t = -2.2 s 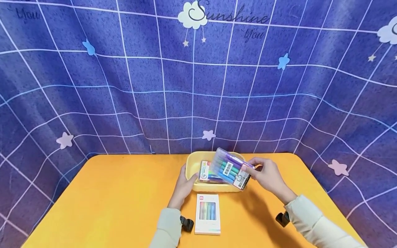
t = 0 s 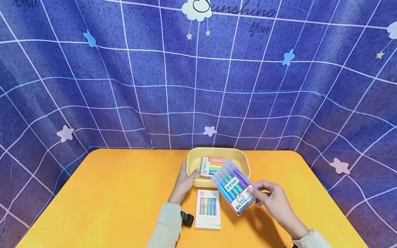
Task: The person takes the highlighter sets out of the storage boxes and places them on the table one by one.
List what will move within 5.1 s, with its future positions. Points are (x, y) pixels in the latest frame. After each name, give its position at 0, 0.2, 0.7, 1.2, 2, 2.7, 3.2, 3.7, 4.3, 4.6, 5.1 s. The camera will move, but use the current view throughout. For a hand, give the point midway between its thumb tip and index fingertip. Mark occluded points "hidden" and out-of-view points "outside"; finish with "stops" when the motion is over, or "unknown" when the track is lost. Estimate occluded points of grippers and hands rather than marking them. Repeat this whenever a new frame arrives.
clear pack of blue, green and purple highlighters: (234, 187) (235, 189) (237, 192) (237, 199) (237, 207) (236, 207) (234, 208) stops
right hand: (246, 190) (246, 194) (248, 200) (249, 207) (247, 216) (244, 216) (241, 218) (239, 217) (239, 218) (240, 221) (243, 223)

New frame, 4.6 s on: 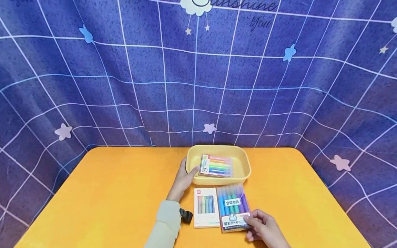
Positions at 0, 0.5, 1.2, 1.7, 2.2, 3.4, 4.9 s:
right hand: (240, 218) (243, 221) (244, 220) (243, 220) (245, 219) (245, 220) (244, 211)

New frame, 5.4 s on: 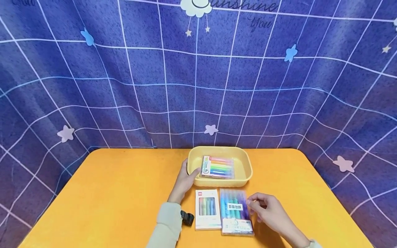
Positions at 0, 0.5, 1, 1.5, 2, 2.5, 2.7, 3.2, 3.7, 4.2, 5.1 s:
right hand: (241, 202) (239, 193) (236, 179) (234, 172) (231, 167) (229, 163) (227, 162) (225, 161) (224, 158) (222, 157) (222, 161)

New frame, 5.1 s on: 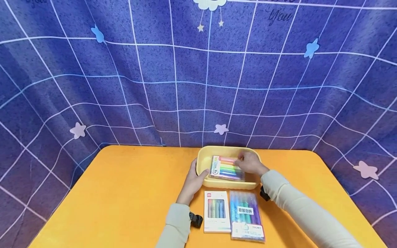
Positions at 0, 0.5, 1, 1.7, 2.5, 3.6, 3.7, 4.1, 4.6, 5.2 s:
right hand: (233, 161) (232, 164) (228, 166) (228, 164) (231, 167) (232, 173) (231, 173) (231, 171) (237, 169) (237, 166)

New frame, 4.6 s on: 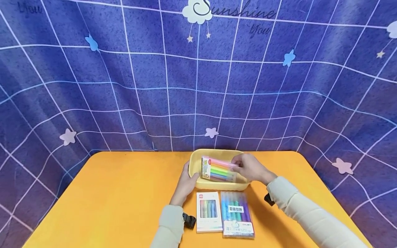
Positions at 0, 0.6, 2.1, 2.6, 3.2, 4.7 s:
clear pack of rainbow highlighters: (219, 169) (220, 166) (229, 158) (230, 159) (234, 162) (248, 172)
right hand: (226, 169) (227, 166) (237, 160) (239, 161) (244, 166) (259, 180)

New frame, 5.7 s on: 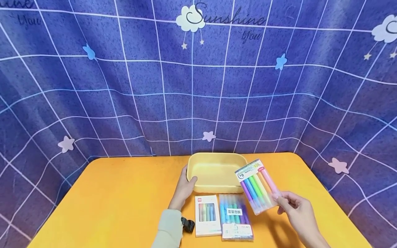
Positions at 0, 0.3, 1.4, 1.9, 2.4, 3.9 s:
clear pack of rainbow highlighters: (258, 187) (262, 192) (270, 202) (272, 207) (269, 208) (266, 211)
right hand: (269, 196) (272, 202) (279, 217) (281, 221) (277, 222) (281, 221)

